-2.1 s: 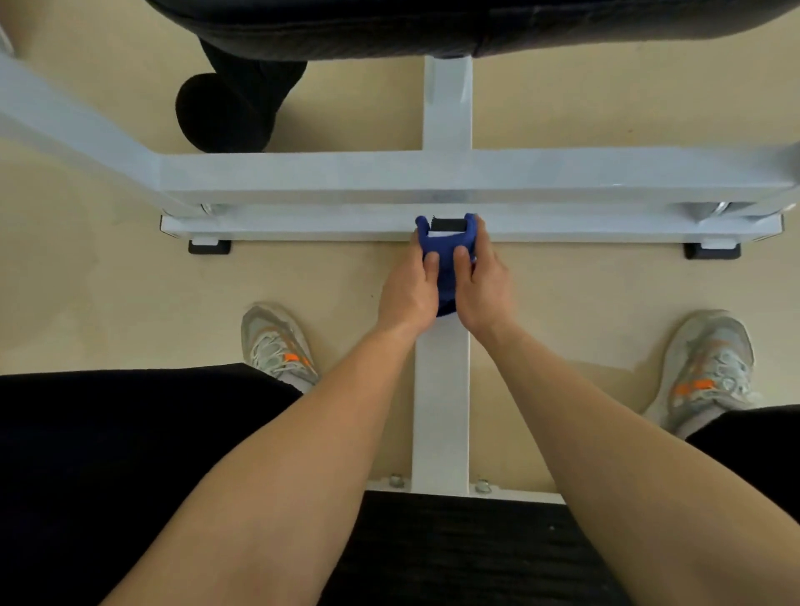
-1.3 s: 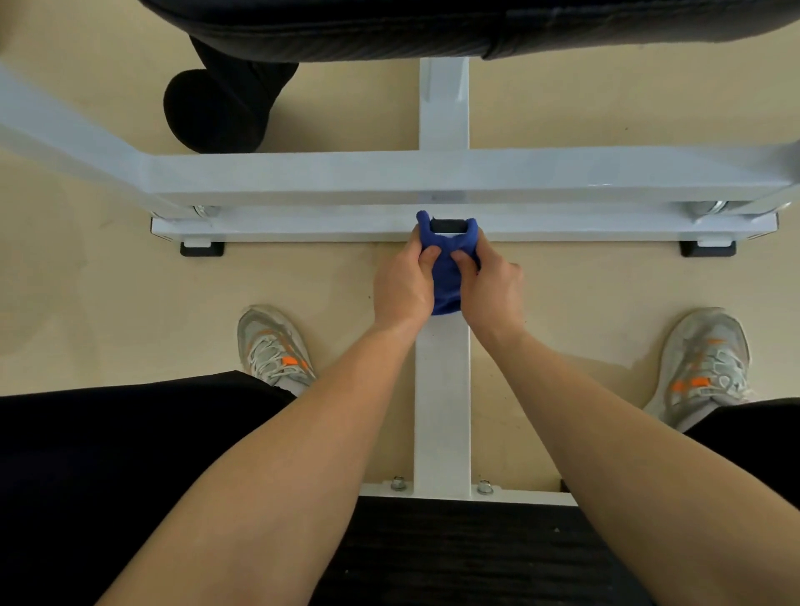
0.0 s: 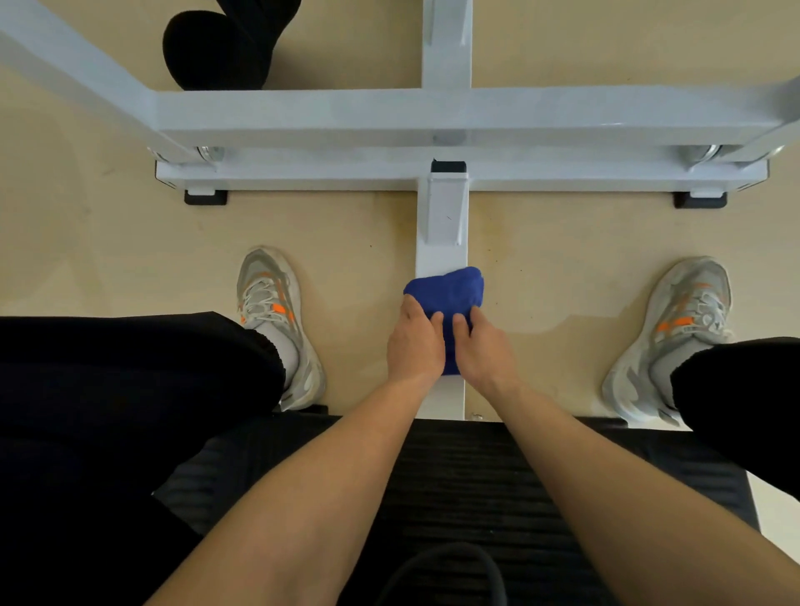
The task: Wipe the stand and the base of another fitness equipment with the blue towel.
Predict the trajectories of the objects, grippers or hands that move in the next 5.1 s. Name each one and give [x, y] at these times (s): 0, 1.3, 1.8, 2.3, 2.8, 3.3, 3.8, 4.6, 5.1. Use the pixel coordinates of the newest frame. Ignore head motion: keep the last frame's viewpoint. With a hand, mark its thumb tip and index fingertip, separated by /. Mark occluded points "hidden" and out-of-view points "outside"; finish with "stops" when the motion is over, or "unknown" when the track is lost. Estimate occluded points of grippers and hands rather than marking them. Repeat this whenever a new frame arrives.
blue towel: [446, 305] [440, 357] [444, 279] [440, 318] [437, 269] [425, 240] [440, 256] [435, 259] [389, 279]
left hand: [433, 310]/[416, 302] [434, 346]/[425, 336] [433, 269]/[427, 257] [412, 305]/[417, 307] [412, 284]/[408, 260] [405, 226]/[413, 205] [417, 237]/[416, 216] [419, 248]/[425, 233] [376, 244]/[365, 235]
right hand: [459, 315]/[458, 331] [444, 361]/[459, 348] [445, 282]/[464, 267] [460, 310]/[470, 289] [443, 322]/[428, 281] [423, 286]/[418, 245] [445, 290]/[454, 244] [436, 297]/[430, 260] [410, 257]/[414, 256]

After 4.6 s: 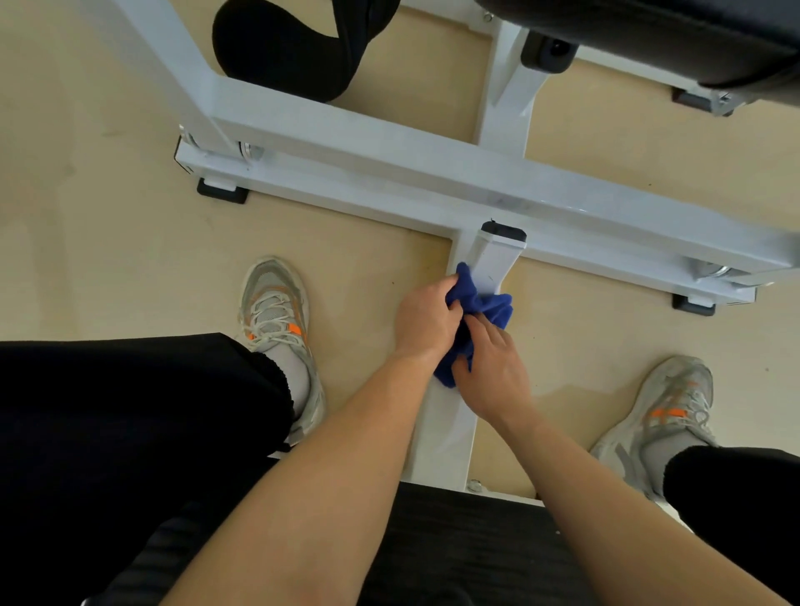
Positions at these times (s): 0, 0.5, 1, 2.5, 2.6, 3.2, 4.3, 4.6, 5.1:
blue towel: [470, 315] [420, 326] [395, 213] [331, 192] [365, 200] [382, 206] [421, 215] [320, 194] [322, 191]
left hand: [455, 300]/[463, 287] [415, 288]/[406, 277] [364, 222]/[367, 195] [322, 237]/[315, 182] [351, 247]/[351, 191] [355, 245]/[370, 189] [380, 235]/[412, 192] [304, 240]/[304, 181] [315, 213]/[314, 191]
right hand: [466, 355]/[464, 315] [446, 309]/[448, 307] [406, 239]/[414, 197] [359, 237]/[342, 183] [384, 247]/[378, 194] [387, 252]/[399, 201] [422, 257]/[438, 209] [349, 233]/[332, 180] [350, 235]/[326, 190]

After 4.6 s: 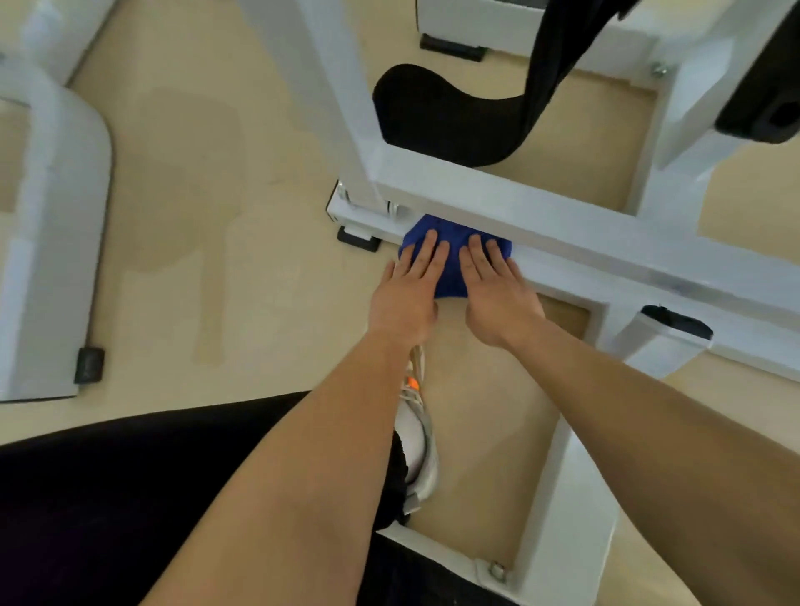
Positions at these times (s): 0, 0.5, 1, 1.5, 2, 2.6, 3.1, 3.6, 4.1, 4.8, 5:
blue towel: [454, 252] [456, 249] [368, 257] [355, 229] [375, 235] [499, 302] [738, 499] hidden hidden hidden hidden
left hand: [430, 296]/[440, 240] [445, 270]/[446, 247] [339, 254]/[336, 257] [332, 209]/[326, 220] [356, 219]/[348, 225] [497, 289]/[483, 283] [739, 451]/[695, 425] unknown
right hand: [478, 295]/[469, 240] [480, 298]/[461, 249] [414, 291]/[404, 245] [425, 284]/[417, 248] [445, 286]/[436, 256] [542, 325]/[530, 294] [702, 539]/[716, 440] unknown

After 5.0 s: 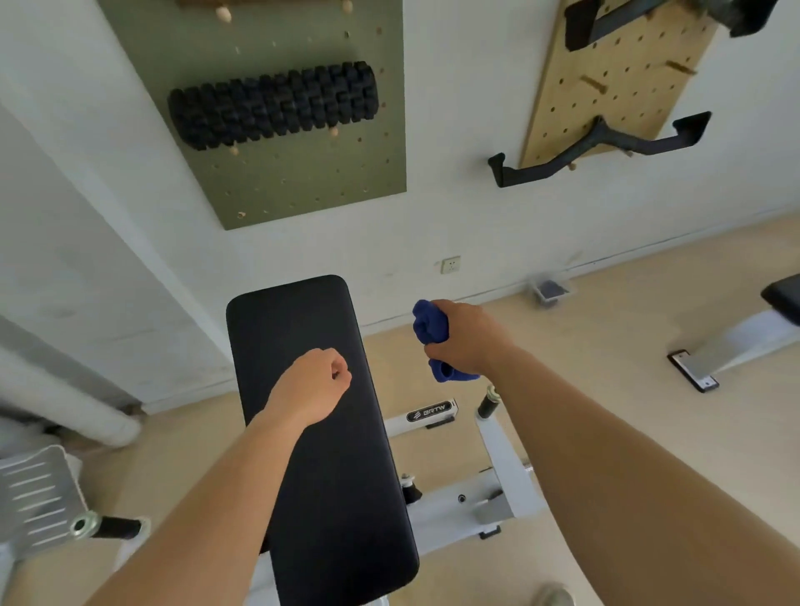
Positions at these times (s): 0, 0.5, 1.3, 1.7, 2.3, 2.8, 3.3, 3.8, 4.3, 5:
blue towel: [434, 334] [609, 371] [601, 326] [616, 293] [620, 266] [557, 270] [504, 291] [455, 361] [429, 406] [431, 407]
left hand: [347, 369]/[346, 364] [531, 421]/[515, 418] [535, 359]/[527, 362] [580, 340]/[575, 346] [606, 316]/[600, 325] [580, 316]/[577, 327] [511, 307]/[504, 315] [455, 364]/[452, 365] [433, 411]/[432, 416] [425, 414]/[425, 417]
right hand: [441, 347]/[432, 336] [627, 378]/[611, 374] [614, 333]/[596, 326] [631, 295]/[611, 293] [631, 263]/[621, 265] [566, 266]/[554, 274] [510, 290]/[498, 297] [457, 362]/[447, 368] [424, 396]/[424, 405] [425, 400]/[413, 402]

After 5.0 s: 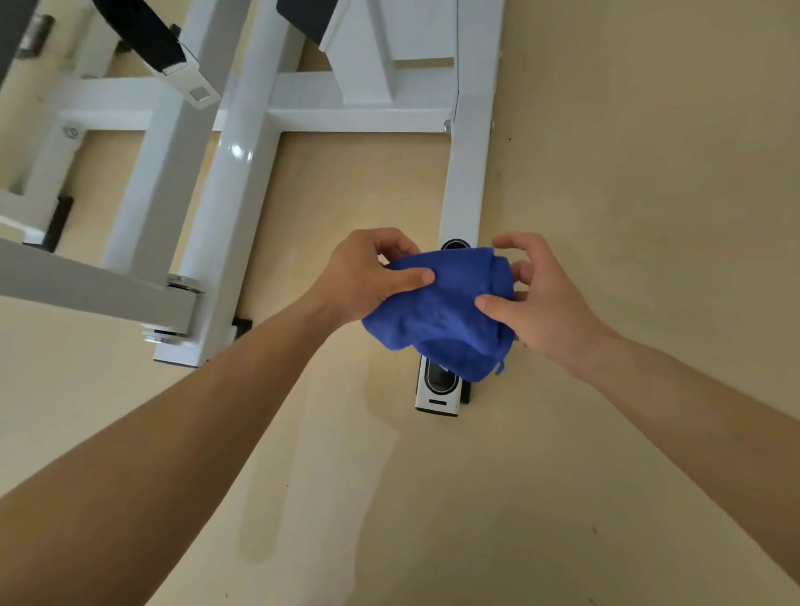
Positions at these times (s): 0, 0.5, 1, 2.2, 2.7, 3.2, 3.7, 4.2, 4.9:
blue towel: [446, 309] [450, 325] [452, 318] [444, 375] [460, 248] [475, 157] [470, 162] [472, 128] [462, 207]
left hand: [428, 272]/[419, 266] [407, 303]/[398, 290] [432, 283]/[444, 278] [426, 347]/[439, 330] [443, 215]/[451, 228] [457, 123]/[450, 140] [455, 131]/[454, 147] [456, 96]/[458, 113] [448, 169]/[450, 186]
right hand: [482, 299]/[490, 252] [497, 308]/[504, 286] [467, 296]/[462, 280] [455, 357]/[459, 316] [474, 219]/[468, 214] [482, 125]/[483, 148] [481, 134]/[483, 156] [482, 96]/[483, 119] [476, 178]/[483, 172]

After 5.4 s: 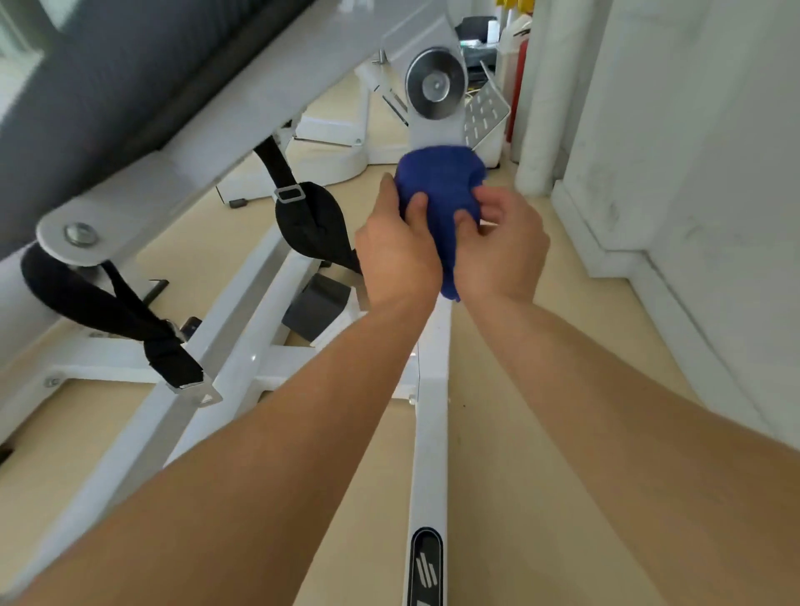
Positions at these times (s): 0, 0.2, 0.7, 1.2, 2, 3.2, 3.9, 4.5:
blue towel: [440, 206] [440, 146] [437, 182] [435, 242] [436, 277] [435, 364] [425, 493] [332, 333]
left hand: [407, 192]/[406, 189] [415, 164]/[423, 173] [412, 144]/[419, 168] [415, 201]/[419, 224] [417, 265]/[421, 263] [419, 363]/[417, 376] [406, 480]/[391, 496] [322, 333]/[307, 336]
right hand: [466, 212]/[471, 187] [458, 154]/[452, 149] [452, 128]/[456, 161] [450, 204]/[455, 228] [446, 266]/[450, 249] [447, 368]/[454, 370] [442, 482]/[446, 493] [343, 332]/[348, 322]

